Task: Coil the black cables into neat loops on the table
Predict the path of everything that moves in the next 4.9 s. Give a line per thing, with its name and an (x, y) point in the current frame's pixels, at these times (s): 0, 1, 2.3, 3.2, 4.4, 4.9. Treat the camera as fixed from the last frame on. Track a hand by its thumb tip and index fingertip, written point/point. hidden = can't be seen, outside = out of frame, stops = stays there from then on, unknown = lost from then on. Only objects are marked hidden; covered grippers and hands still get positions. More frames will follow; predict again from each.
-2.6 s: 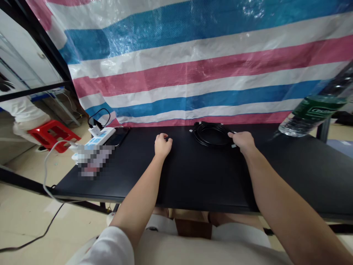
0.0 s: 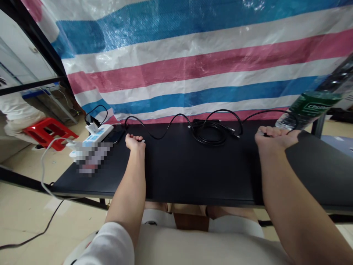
black cable: (199, 125) (202, 114) (194, 126) (184, 135) (171, 132) (170, 130)
left hand: (129, 132)/(130, 136) (152, 121)/(150, 131) (189, 133)/(181, 133) (170, 124)/(173, 135) (167, 137)/(163, 135) (167, 139)/(165, 133)
right hand: (294, 125)/(281, 131) (236, 113)/(240, 122) (206, 121)/(210, 132) (189, 137)/(194, 127) (173, 141)/(171, 140) (180, 137)/(176, 132)

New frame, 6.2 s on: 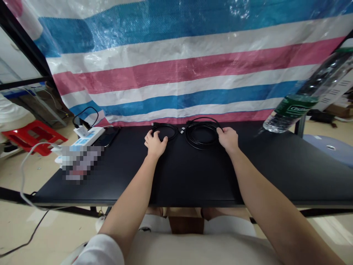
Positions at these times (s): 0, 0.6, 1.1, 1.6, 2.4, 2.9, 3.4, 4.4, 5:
black cable: (203, 132) (212, 128) (221, 125) (196, 127) (183, 124) (194, 128) (196, 125) (192, 128) (186, 130)
left hand: (165, 137)/(159, 132) (164, 139)/(160, 133) (165, 139)/(162, 134) (186, 141)/(184, 142) (143, 125)/(147, 134) (131, 124)/(140, 133) (130, 125)/(134, 136) (162, 130)/(160, 136) (167, 131)/(165, 141)

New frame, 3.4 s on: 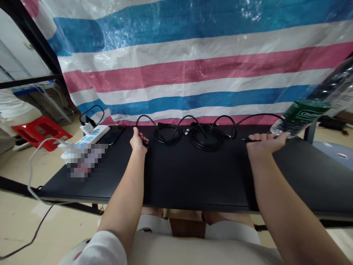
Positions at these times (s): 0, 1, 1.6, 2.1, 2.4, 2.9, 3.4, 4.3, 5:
black cable: (201, 127) (198, 129) (191, 131) (191, 137) (185, 141) (182, 140) (167, 129) (168, 132) (170, 131)
left hand: (135, 124)/(139, 135) (167, 130)/(164, 136) (172, 132)/(169, 141) (189, 142)/(184, 143) (183, 144)/(175, 144) (175, 129)/(166, 137) (165, 136)/(156, 126) (171, 143)/(174, 141) (170, 141)/(174, 136)

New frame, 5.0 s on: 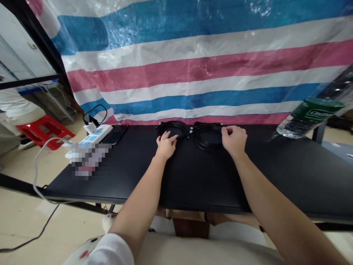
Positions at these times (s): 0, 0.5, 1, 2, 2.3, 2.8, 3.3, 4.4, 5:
black cable: (209, 135) (214, 136) (222, 126) (201, 126) (200, 126) (201, 130) (201, 121) (208, 122) (207, 124)
left hand: (174, 141)/(178, 136) (172, 141)/(178, 138) (182, 135)/(173, 122) (153, 123)/(159, 135) (152, 121)/(160, 134) (125, 134)/(131, 139) (141, 124)/(145, 132) (166, 126)/(166, 133) (179, 131)/(177, 139)
right hand: (221, 129)/(221, 130) (221, 137)/(225, 137) (239, 121)/(234, 123) (231, 134)/(227, 130) (226, 140)/(226, 136) (256, 125)/(261, 130) unknown

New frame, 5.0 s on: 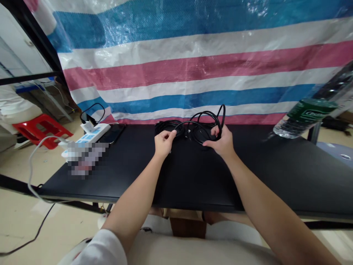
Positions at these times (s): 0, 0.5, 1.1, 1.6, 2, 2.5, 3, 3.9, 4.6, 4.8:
black cable: (203, 124) (201, 130) (185, 139) (178, 135) (171, 123) (169, 131) (172, 131) stops
black cable: (203, 136) (203, 136) (203, 136) (203, 136) (203, 136) (203, 136) (203, 136) (209, 134) (215, 133) (222, 129)
left hand: (176, 130)/(174, 139) (182, 134)/(176, 143) (180, 132)/(170, 137) (171, 129)/(165, 128) (168, 131)/(153, 117) (177, 142)/(179, 138) (171, 142)/(180, 139) (173, 140)/(176, 137) (174, 139)/(173, 134) (175, 136)/(175, 133)
right hand: (200, 134)/(215, 135) (209, 125)/(218, 135) (190, 137)/(199, 143) (189, 137)/(193, 139) (182, 122)/(182, 127) (180, 129)/(182, 126) (216, 130)/(216, 131) (220, 138)/(221, 138) (229, 132)/(228, 130) (235, 126)/(233, 123)

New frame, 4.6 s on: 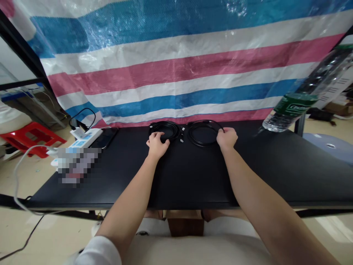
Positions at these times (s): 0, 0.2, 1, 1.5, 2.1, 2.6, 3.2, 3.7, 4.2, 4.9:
black cable: (204, 132) (209, 128) (195, 128) (181, 134) (184, 136) (188, 123) (186, 124) (186, 124) (188, 126) (189, 126)
left hand: (167, 140)/(166, 135) (167, 137)/(167, 134) (172, 140)/(172, 141) (129, 127)/(139, 143) (149, 124)/(153, 135) (128, 126)/(135, 136) (132, 124)/(136, 136) (148, 127)/(150, 134) (157, 128)/(157, 136) (166, 131)/(161, 140)
right hand: (220, 130)/(220, 128) (226, 124)/(224, 121) (215, 117)/(212, 122) (217, 125)/(218, 127) (198, 136)/(200, 132) (243, 122)/(240, 127) (232, 112)/(230, 122) (211, 117)/(215, 128) (209, 117)/(213, 126) (193, 127)/(201, 131)

